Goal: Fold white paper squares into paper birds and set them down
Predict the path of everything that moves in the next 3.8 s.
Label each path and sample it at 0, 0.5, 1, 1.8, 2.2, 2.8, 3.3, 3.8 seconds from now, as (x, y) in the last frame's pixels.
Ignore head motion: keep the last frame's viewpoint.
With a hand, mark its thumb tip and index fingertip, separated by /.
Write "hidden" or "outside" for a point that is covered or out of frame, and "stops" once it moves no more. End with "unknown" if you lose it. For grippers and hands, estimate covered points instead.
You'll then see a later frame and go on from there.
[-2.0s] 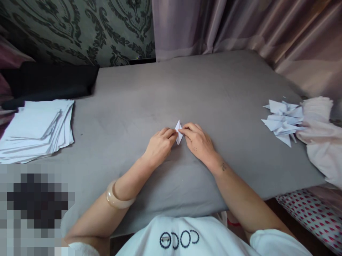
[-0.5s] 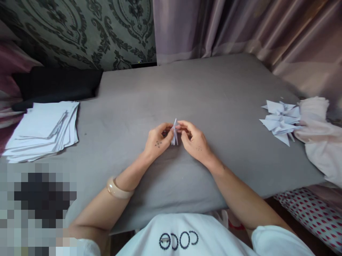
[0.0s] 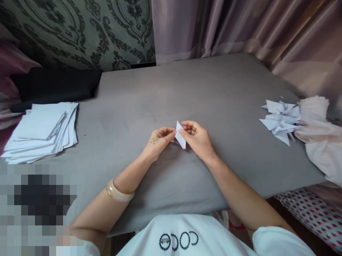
left hand: (177, 132)/(177, 133) (177, 143)/(182, 137) (184, 145)/(182, 136) (178, 138)/(178, 138) stops
right hand: (180, 130)/(182, 124) (183, 133)/(184, 131) (190, 140)/(183, 136) (188, 134)/(186, 137) stops

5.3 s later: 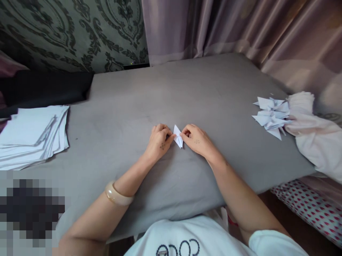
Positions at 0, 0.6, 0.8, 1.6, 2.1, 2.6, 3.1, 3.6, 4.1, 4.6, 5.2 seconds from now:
folded white paper bird: (178, 137) (179, 136) (178, 136) (175, 136) (160, 121) (164, 123) (166, 125) (163, 127) (164, 127) (165, 124) (165, 127)
left hand: (174, 135)/(172, 137) (176, 139)/(179, 138) (170, 143)/(179, 139) (168, 138)/(172, 132) (155, 127)/(156, 120) (161, 123)/(160, 120) (164, 125)/(163, 123) (164, 125)/(160, 126) (165, 127)/(160, 127) (165, 126)/(160, 124) (164, 126)/(161, 123)
right hand: (182, 134)/(183, 137) (184, 138)/(178, 136) (183, 141)/(177, 136) (177, 135)/(179, 136) (163, 121)/(164, 120) (170, 122)/(168, 122) (168, 123)/(167, 123) (165, 126)/(164, 119) (164, 127)/(165, 116) (166, 123)/(169, 116) (165, 125)/(165, 124)

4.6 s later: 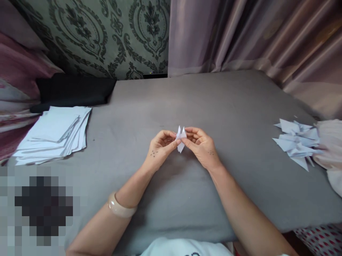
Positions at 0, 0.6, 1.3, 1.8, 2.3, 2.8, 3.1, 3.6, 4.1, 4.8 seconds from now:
folded white paper bird: (181, 139) (180, 142) (177, 143) (177, 141) (177, 144) (179, 147) (182, 143) (181, 145) stops
left hand: (181, 142)/(175, 138) (180, 141)/(177, 137) (178, 139)/(176, 140) (179, 140)/(177, 137) (181, 142)/(180, 140) (185, 146)/(184, 145) (182, 144)/(179, 140) (182, 143)/(183, 141) (182, 142)/(181, 143) (182, 142)/(180, 144)
right hand: (182, 138)/(185, 131) (181, 141)/(180, 139) (178, 141)/(177, 142) (179, 142)/(181, 141) (180, 143)/(179, 137) (182, 142)/(182, 142) (185, 138)/(186, 139) (183, 140)/(183, 140) stops

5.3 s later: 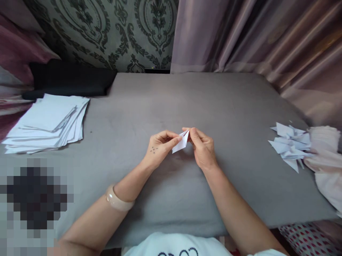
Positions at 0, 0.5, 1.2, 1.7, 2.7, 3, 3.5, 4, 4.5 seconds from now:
left hand: (182, 138)/(180, 140) (182, 138)/(179, 132) (179, 138)/(177, 140) (171, 142)/(176, 139) (173, 139)/(172, 141) (173, 139)/(172, 141) (173, 139)/(172, 141) (173, 139)/(178, 139) (171, 144)/(177, 141)
right hand: (192, 130)/(183, 131) (181, 136)/(179, 136) (179, 138)/(178, 140) (181, 141)/(179, 141) (182, 139)/(181, 141) (181, 138)/(181, 141) (181, 138)/(182, 141) stops

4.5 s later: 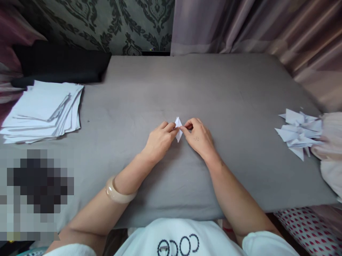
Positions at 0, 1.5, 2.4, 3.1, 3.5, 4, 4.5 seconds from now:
folded white paper bird: (178, 129) (181, 123) (181, 122) (179, 127) stops
left hand: (171, 133)/(178, 130) (178, 123)/(172, 115) (177, 126)/(177, 119) (175, 132)/(175, 131) (173, 129)/(173, 130) stops
right hand: (182, 127)/(186, 128) (180, 122)/(179, 121) (184, 125)/(180, 126) (183, 132)/(181, 134) (184, 130)/(185, 133) stops

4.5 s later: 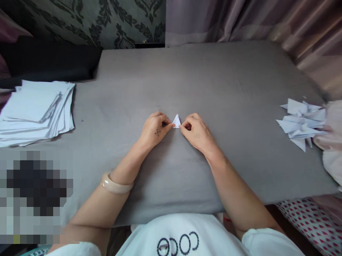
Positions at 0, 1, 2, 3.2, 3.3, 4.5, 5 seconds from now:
folded white paper bird: (177, 122) (177, 122) (180, 127) (178, 135) (178, 135) (178, 130) (171, 124)
left hand: (173, 124)/(171, 126) (172, 138)/(175, 134) (170, 130)/(175, 131) (174, 134)/(175, 132) (173, 133)/(175, 132) (175, 132)/(178, 128) (170, 123)/(170, 125)
right hand: (181, 126)/(183, 129) (181, 134)/(174, 130) (186, 125)/(183, 123) (183, 135)/(183, 134) (184, 134)/(183, 134) (182, 133)/(181, 132) (175, 123)/(174, 123)

